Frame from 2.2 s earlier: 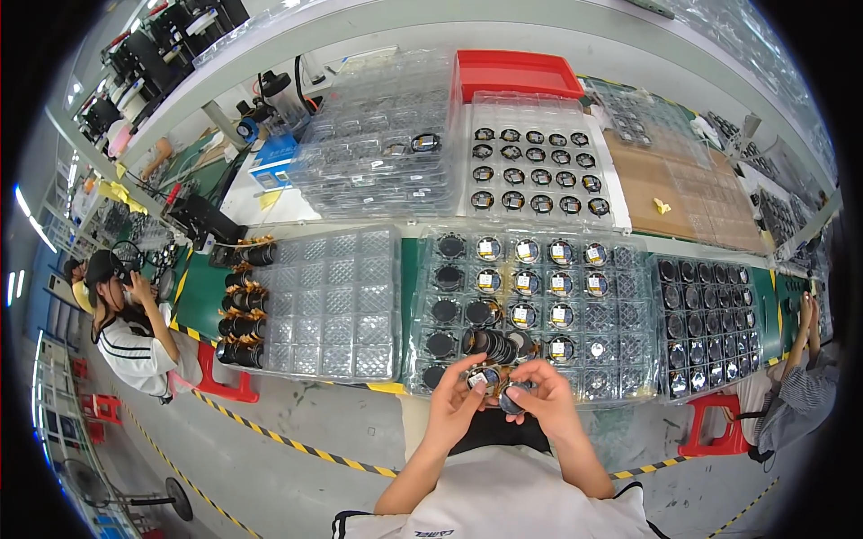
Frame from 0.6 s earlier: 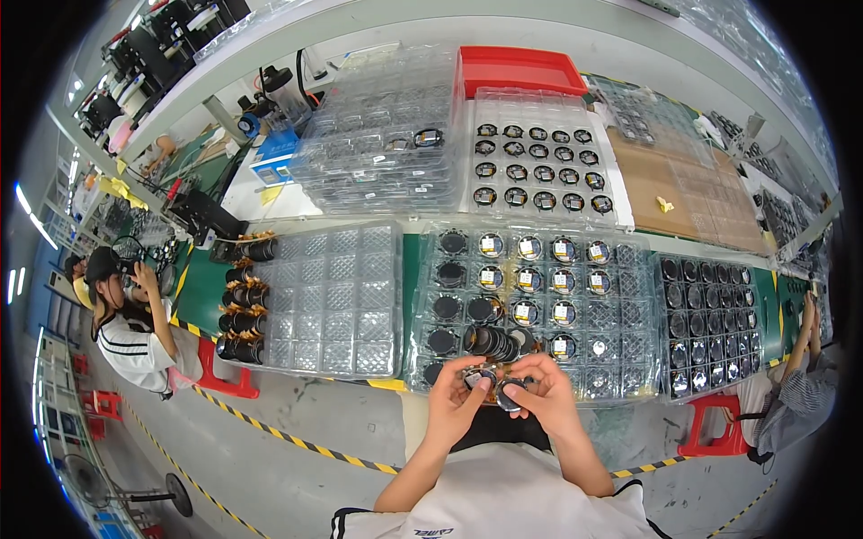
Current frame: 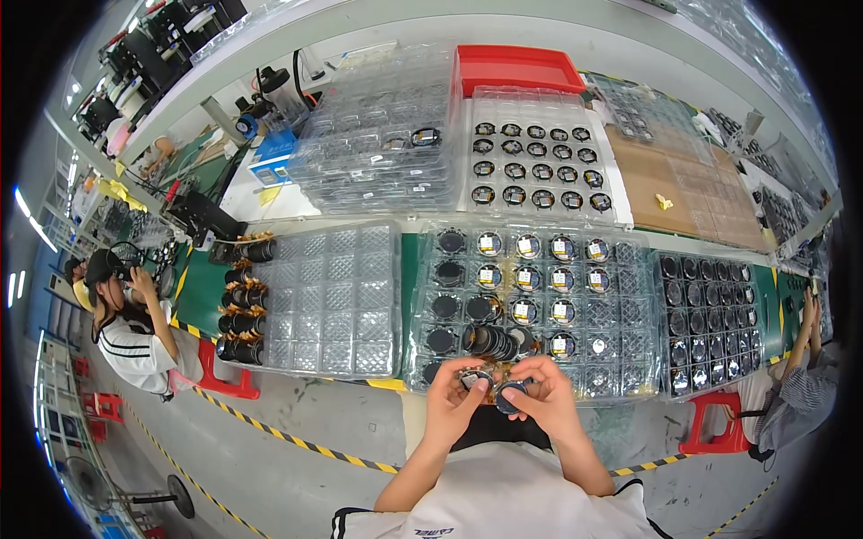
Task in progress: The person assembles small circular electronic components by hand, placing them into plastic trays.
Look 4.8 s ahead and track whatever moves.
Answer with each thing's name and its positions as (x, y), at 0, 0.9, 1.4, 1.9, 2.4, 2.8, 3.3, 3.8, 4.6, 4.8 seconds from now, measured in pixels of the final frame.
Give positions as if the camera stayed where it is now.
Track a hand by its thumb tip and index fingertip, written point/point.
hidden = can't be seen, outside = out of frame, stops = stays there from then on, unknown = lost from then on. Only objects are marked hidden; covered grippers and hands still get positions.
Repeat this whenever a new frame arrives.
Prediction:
left hand: (484, 380)/(476, 363) (483, 377)/(477, 358) (485, 380)/(484, 359) (484, 380)/(479, 362) (479, 375)/(483, 355) (485, 376)/(491, 358) (491, 381)/(496, 357) (497, 386)/(501, 364) (492, 397)/(495, 381) (493, 397)/(496, 382)
right hand: (508, 392)/(517, 370) (505, 393)/(513, 370) (507, 394)/(516, 371) (506, 395)/(515, 372) (518, 387)/(525, 366) (509, 410)/(502, 388) (511, 398)/(512, 385) (514, 388)/(520, 381) (508, 399)/(513, 389) (507, 401)/(512, 391)

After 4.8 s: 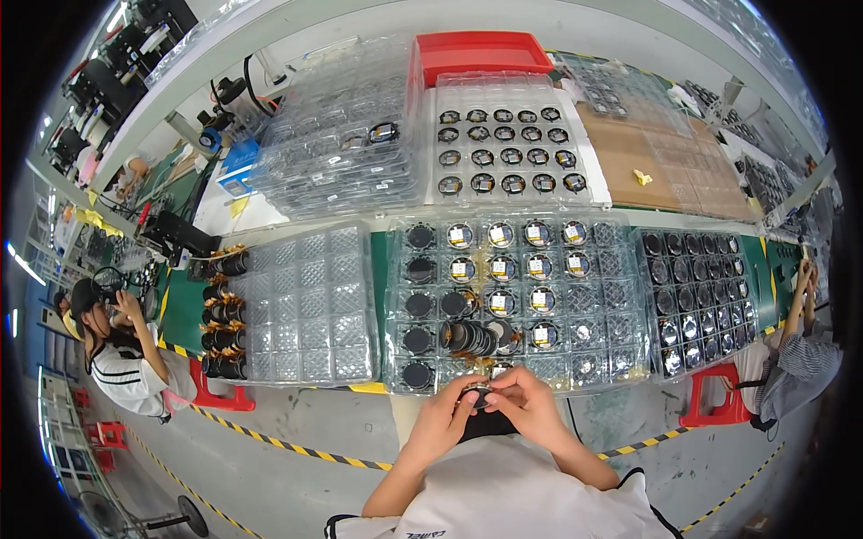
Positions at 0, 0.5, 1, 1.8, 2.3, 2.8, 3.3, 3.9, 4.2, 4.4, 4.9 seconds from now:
round watch module with ribbon-attached screen: (479, 395) (452, 391) (438, 386) (461, 397) (478, 412) (483, 410) (475, 385) (473, 377) stops
round black watch module: (417, 375) (417, 375) (417, 375) (417, 375) (417, 375) (417, 375) (417, 375) (415, 377) (433, 387) (455, 407) (481, 405)
left hand: (476, 394)/(479, 378) (455, 387)/(456, 375) (439, 379)/(443, 370) (461, 391)/(462, 379) (478, 429)/(473, 387) (465, 429)/(474, 386) (466, 399)/(456, 370) (425, 386)/(399, 368) (445, 392)/(423, 386) (468, 404)/(450, 384) (476, 421)/(476, 380)
right hand: (491, 397)/(496, 386) (536, 357)/(547, 342) (551, 349)/(562, 327) (515, 386)/(524, 362) (484, 425)/(479, 394) (508, 435)/(511, 389) (498, 409)/(502, 377) (496, 401)/(499, 366) (476, 412)/(473, 384) (471, 424)/(456, 396) (486, 421)/(482, 393)

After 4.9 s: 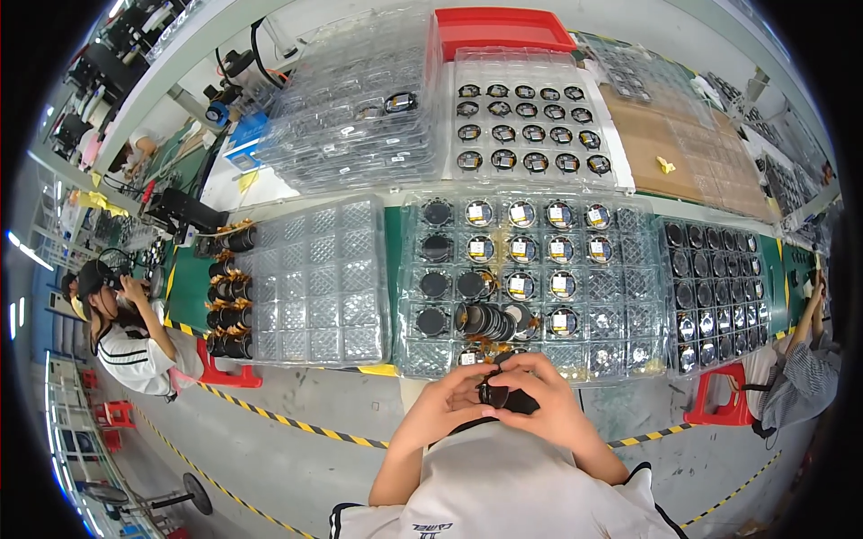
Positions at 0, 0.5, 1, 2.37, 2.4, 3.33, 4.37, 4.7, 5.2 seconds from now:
round black watch module: (495, 393) (493, 394) (424, 356) hidden hidden hidden hidden hidden hidden
round black watch module: (430, 321) (430, 321) (430, 321) (442, 369) (442, 368) (435, 326) stops
round black watch module: (433, 284) (433, 284) (433, 284) (433, 284) (433, 284) (436, 285) (473, 347) stops
left hand: (489, 410)/(491, 367) (477, 414)/(485, 369) (430, 362)/(422, 340) (445, 390)/(437, 340) (445, 389)/(437, 339) (430, 325)/(427, 305) (454, 357)/(458, 318) (453, 354)/(460, 319) (461, 351)/(456, 317)
right hand: (499, 410)/(497, 382) (510, 423)/(519, 380) (459, 367)/(450, 330) (467, 385)/(457, 347) (467, 385)/(456, 348) (451, 282)/(433, 266) (491, 376)/(493, 327) (489, 376)/(493, 330) (473, 369)/(472, 323)

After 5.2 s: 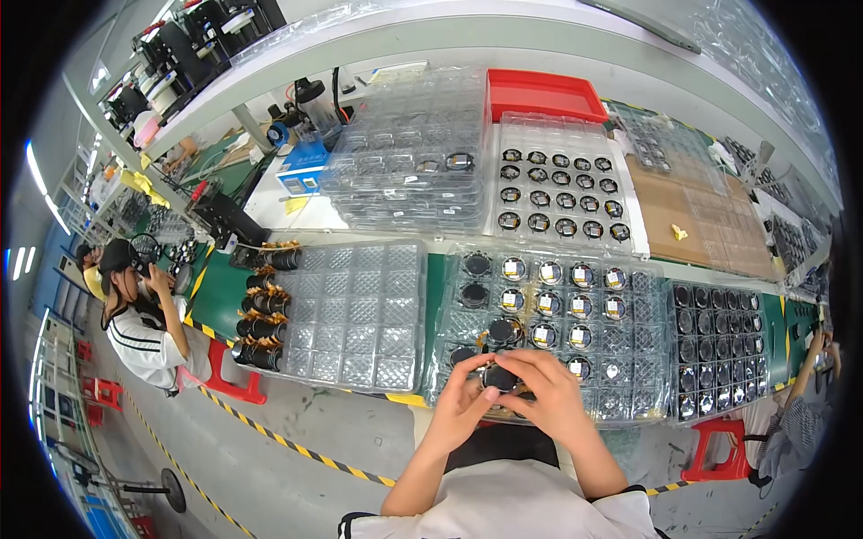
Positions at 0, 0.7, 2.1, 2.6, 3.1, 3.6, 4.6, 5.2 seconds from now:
round black watch module: (500, 379) hidden (470, 326) stops
round black watch module: (473, 294) hidden (477, 403) (458, 390) (472, 399) (475, 405) (538, 429) (530, 431)
left hand: (491, 384)/(489, 355) (460, 325)/(457, 317) (467, 395)/(466, 371) (445, 382)/(444, 361) (465, 391)/(462, 370) (468, 400)/(465, 376) (523, 451)/(533, 400) (521, 445)/(532, 402)
right hand: (500, 401)/(506, 359) (461, 294)/(463, 292) (599, 401)/(624, 372) (652, 398)/(654, 406) (657, 384)/(661, 391) (642, 397)/(669, 386) (535, 449)/(551, 414) (523, 451)/(545, 416)

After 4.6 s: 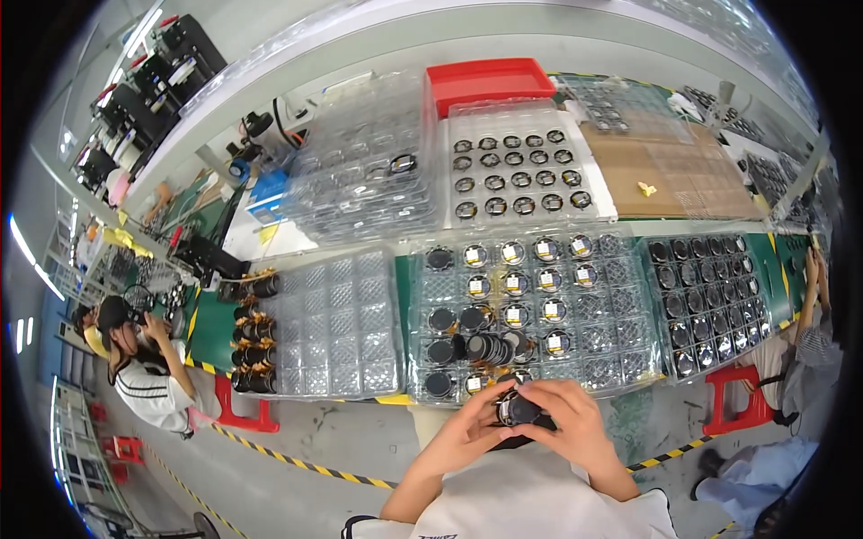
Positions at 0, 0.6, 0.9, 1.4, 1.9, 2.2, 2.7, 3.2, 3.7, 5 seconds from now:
round black watch module: (518, 408) (510, 412) (464, 349) (451, 317) (440, 289) stops
round black watch module: (440, 259) (440, 259) (440, 259) (440, 259) (433, 260) (452, 275) (528, 369) (533, 366) (534, 370) (438, 256)
left hand: (510, 432)/(510, 380) (505, 427)/(508, 383) (465, 349)/(464, 323) (435, 293)/(422, 281) (430, 265)/(416, 252) (456, 282)/(440, 277) (528, 396)/(533, 344) (525, 388)/(534, 345) (524, 395)/(536, 346) (434, 257)/(429, 245)
right hand: (521, 430)/(528, 392) (509, 433)/(521, 394) (505, 419)/(520, 375) (528, 401)/(538, 370) (533, 398)/(542, 371) (528, 398)/(531, 373) (535, 394)/(546, 358) (542, 389)/(552, 354) (548, 395)/(560, 350) (590, 358)/(598, 336)

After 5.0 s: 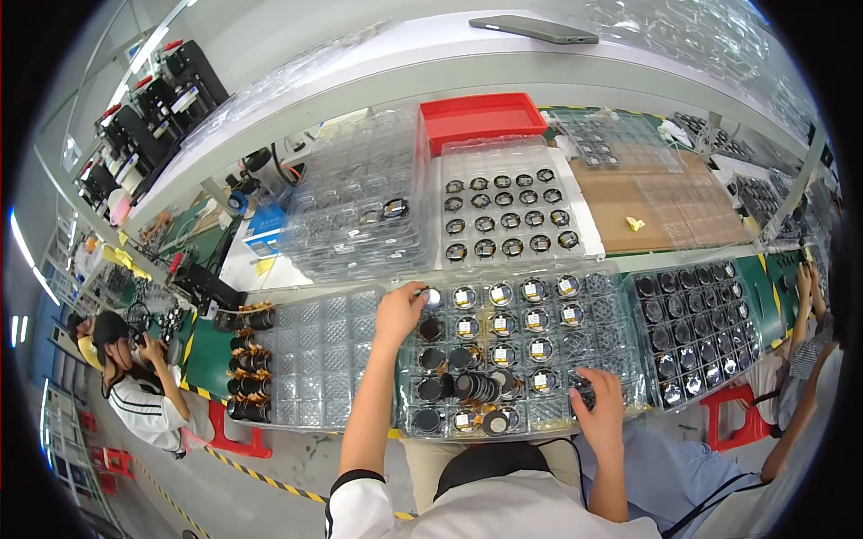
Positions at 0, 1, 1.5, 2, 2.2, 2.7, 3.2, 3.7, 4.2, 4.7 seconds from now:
left hand: (426, 297)/(421, 284) (565, 492)/(565, 485) (499, 434)/(508, 423) (489, 436)/(492, 415) (492, 433)/(489, 414) (480, 437)/(475, 425) (486, 442)/(480, 437) (456, 485)/(474, 473) (448, 382)/(443, 364) (461, 359)/(449, 347)
right hand: (576, 394)/(584, 372) (702, 449)/(699, 436) (639, 429)/(633, 417) (604, 418)/(590, 410) (595, 420)/(576, 415) (625, 441)/(612, 414) outside (553, 439)/(561, 432) (516, 401)/(514, 392) (537, 405)/(535, 397)

